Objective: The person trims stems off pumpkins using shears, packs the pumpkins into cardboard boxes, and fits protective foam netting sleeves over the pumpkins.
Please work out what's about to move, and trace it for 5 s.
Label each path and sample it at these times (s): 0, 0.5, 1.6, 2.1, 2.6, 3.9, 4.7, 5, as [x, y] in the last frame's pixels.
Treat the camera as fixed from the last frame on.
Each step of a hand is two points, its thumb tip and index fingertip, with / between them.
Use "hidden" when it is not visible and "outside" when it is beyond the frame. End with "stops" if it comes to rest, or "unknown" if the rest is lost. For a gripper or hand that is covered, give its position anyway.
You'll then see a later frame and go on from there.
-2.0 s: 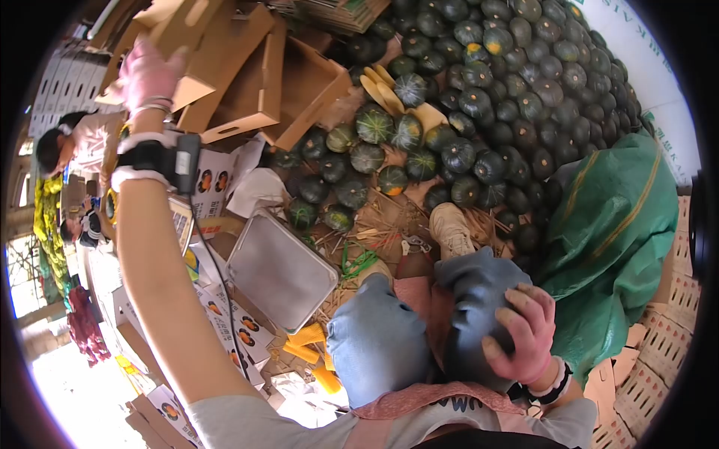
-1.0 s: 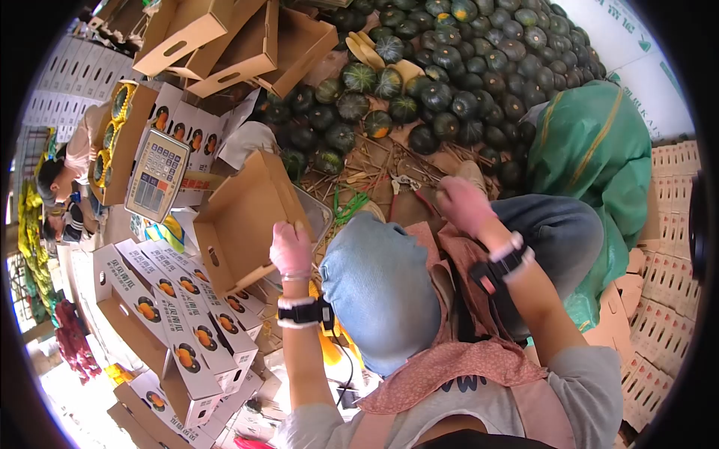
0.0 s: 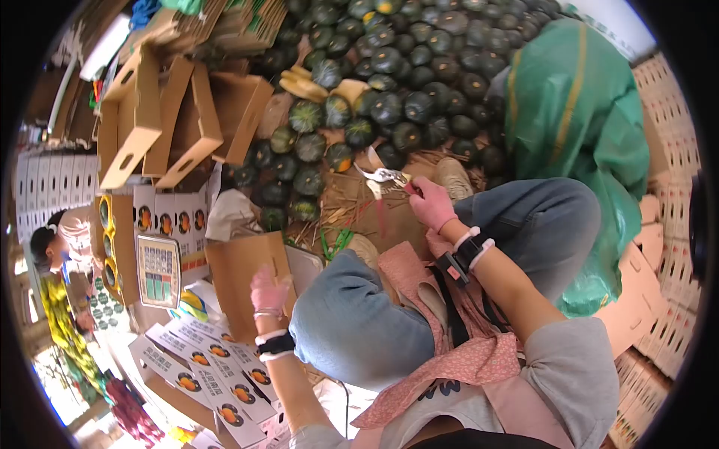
red-handled pruning shears: [390, 177] [406, 246] [427, 150] [430, 134] [391, 126] [443, 79] [432, 86] [440, 84]
striped green pumpkin: [306, 116] [306, 116] [306, 116] [319, 116] [228, 266] [253, 263] stops
small green pumpkin with yellowish patch: [359, 132] [359, 132] [359, 132] [359, 132] [359, 132] [364, 131] [286, 145] [235, 233]
left hand: [283, 275]/[264, 265] [420, 318]/[409, 309] [352, 111]/[318, 107] [297, 118]/[314, 104] [230, 250]/[213, 255] [374, 141]/[366, 118] [303, 148]/[278, 137] [251, 225]/[217, 236]
right hand: [413, 192]/[411, 186] [431, 386]/[462, 285] [442, 182]/[435, 172] [442, 162]/[438, 158] [398, 147]/[396, 136] [433, 108]/[429, 97] [425, 113]/[422, 105] [435, 109]/[432, 104]

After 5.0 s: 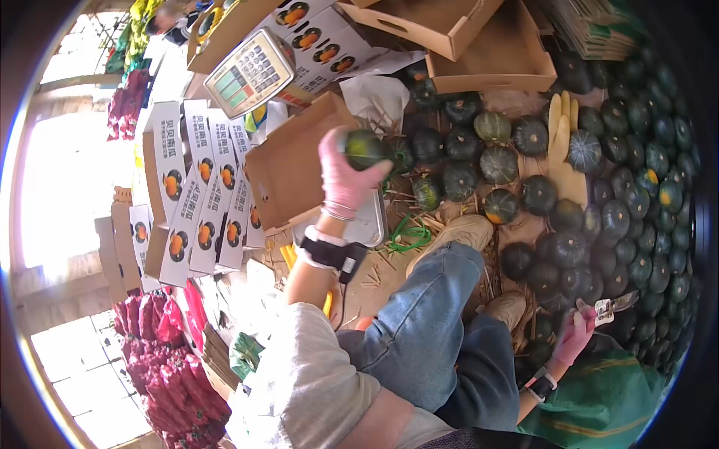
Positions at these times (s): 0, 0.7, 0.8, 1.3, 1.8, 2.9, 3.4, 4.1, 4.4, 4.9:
brown cardboard tray box: [301, 163] [301, 163] [301, 163] [318, 159] [318, 159] [317, 159] [326, 150] stops
red-handled pruning shears: [603, 311] [595, 288] [595, 287] [589, 296] [584, 291] [570, 285] [572, 294] [622, 281] [657, 219] [637, 182]
small green pumpkin with yellowish patch: [362, 149] [331, 130] [331, 130] [331, 130] [331, 130] [331, 130] [331, 130] [331, 130] hidden hidden
blue-green ribbed pumpkin: [583, 150] [583, 150] [583, 150] [583, 150] [583, 150] [583, 150] [583, 150] [583, 150] [586, 145] [551, 163]
left hand: [383, 162]/[342, 130] [318, 161]/[307, 148] [309, 162]/[300, 150] [313, 139]/[317, 124] [315, 138]/[319, 123] [314, 138]/[311, 128] [299, 143]/[291, 141] [565, 200]/[581, 172] [600, 166]/[600, 148] [564, 180]/[568, 171]
right hand: [579, 313]/[584, 302] [567, 297]/[573, 285] [566, 296]/[575, 285] [562, 307]/[574, 295] [557, 305]/[570, 294] [547, 301]/[561, 292] [550, 310]/[563, 303] [600, 287]/[606, 285] [642, 228]/[653, 227] [635, 207]/[644, 191]

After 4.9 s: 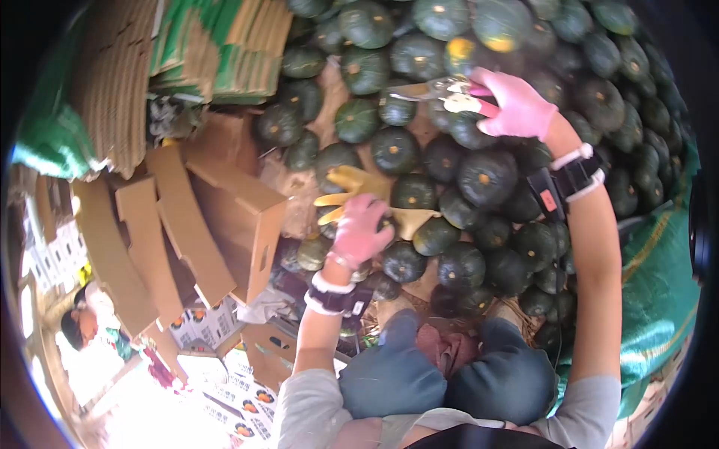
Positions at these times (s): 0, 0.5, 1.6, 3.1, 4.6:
red-handled pruning shears: [452, 94] [490, 191] [505, 136] [507, 127] [504, 128]
dark green pumpkin: [279, 123] [277, 120] [436, 210] hidden hidden
dark green pumpkin: [299, 99] [299, 99] [333, 104] [426, 165] hidden
green pumpkin with pale scar: hidden hidden hidden [264, 103] [359, 176]
left hand: [389, 226]/[385, 210] [291, 108]/[258, 116] [306, 102]/[319, 83] [280, 90]/[254, 98] [320, 174]/[347, 157]
right hand: [483, 122]/[471, 84] [503, 224]/[495, 190] [496, 167]/[504, 155] [497, 166]/[504, 155] [494, 161]/[503, 152]

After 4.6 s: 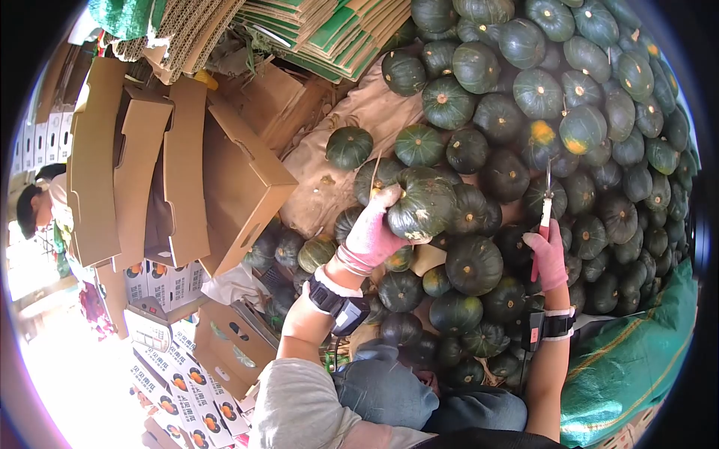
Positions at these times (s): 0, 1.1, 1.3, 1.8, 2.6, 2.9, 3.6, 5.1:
red-handled pruning shears: [546, 211] [536, 211] [527, 207] [531, 208] [527, 206] [523, 202] stops
green pumpkin with pale scar: [421, 203] [413, 270] stops
dark green pumpkin: [404, 72] [417, 62] [418, 83] [466, 271] hidden hidden hidden hidden
dark green ribbed pumpkin: [448, 102] [448, 102] [448, 102] [448, 102] [451, 301] [455, 320] hidden hidden
dark green pumpkin: [440, 58] [440, 58] [440, 58] [440, 58] [440, 58] [451, 59] [451, 304] hidden
left hand: [390, 185]/[415, 180] [437, 74]/[399, 45] [419, 104]/[394, 77] [435, 158]/[427, 122] [468, 144]/[458, 99] [457, 80]/[453, 45] [475, 148]/[467, 101] [536, 103]/[527, 91]

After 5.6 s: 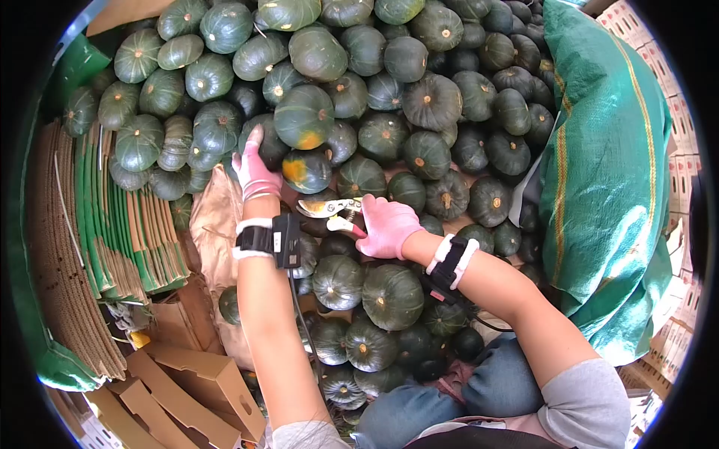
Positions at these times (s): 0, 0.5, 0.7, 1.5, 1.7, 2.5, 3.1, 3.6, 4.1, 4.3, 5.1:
red-handled pruning shears: [340, 213] [411, 218] [479, 155] [502, 178] [500, 176] [567, 276] hidden hidden hidden hidden outside
dark green pumpkin: [263, 138] [362, 320] hidden hidden hidden hidden hidden hidden hidden hidden hidden
round dark green pumpkin: [383, 135] [383, 135] [383, 135] [383, 139] [390, 139] outside hidden hidden outside outside outside
left hand: [256, 131]/[247, 136] [357, 310]/[351, 266] [375, 198]/[355, 162] [409, 144]/[361, 125] [413, 148]/[367, 130] outside unknown
right hand: [365, 240]/[373, 210] [420, 250]/[407, 221] [471, 189]/[480, 167] [490, 202]/[502, 175] [489, 202]/[499, 176] [536, 305]/[540, 275] outside/[611, 446] unknown

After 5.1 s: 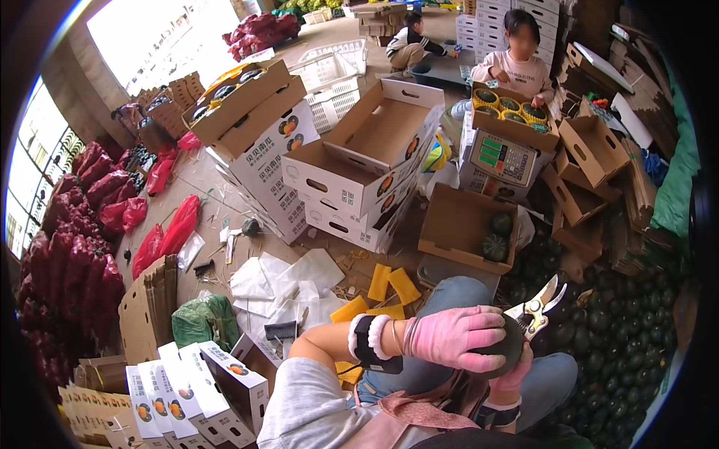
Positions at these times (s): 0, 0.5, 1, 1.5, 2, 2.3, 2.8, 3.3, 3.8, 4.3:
red-handled pruning shears: [535, 313] [557, 284] [619, 251] [606, 302] [603, 299] [596, 305] [590, 304] [582, 302] [569, 305] [609, 353]
round dark green pumpkin: [495, 343] [516, 323] [572, 281] [540, 325] [579, 296] [608, 257] [646, 206] hidden hidden hidden
left hand: [485, 359]/[503, 357] [504, 347]/[524, 342] [540, 380]/[553, 376] [559, 387]/[596, 391] [606, 283]/[628, 280] [617, 275]/[635, 273] [605, 124]/[637, 113] [357, 16]/outside [456, 216]/[475, 214] [471, 269]/[484, 259]
right hand: [532, 346]/[511, 324] [557, 322]/[536, 289] [576, 305]/[567, 266] [554, 286]/[542, 276] [564, 277]/[555, 274] [570, 278]/[563, 278] [568, 296]/[564, 296] [557, 310]/[556, 311] [556, 313]/[560, 307] [589, 361]/[590, 354]

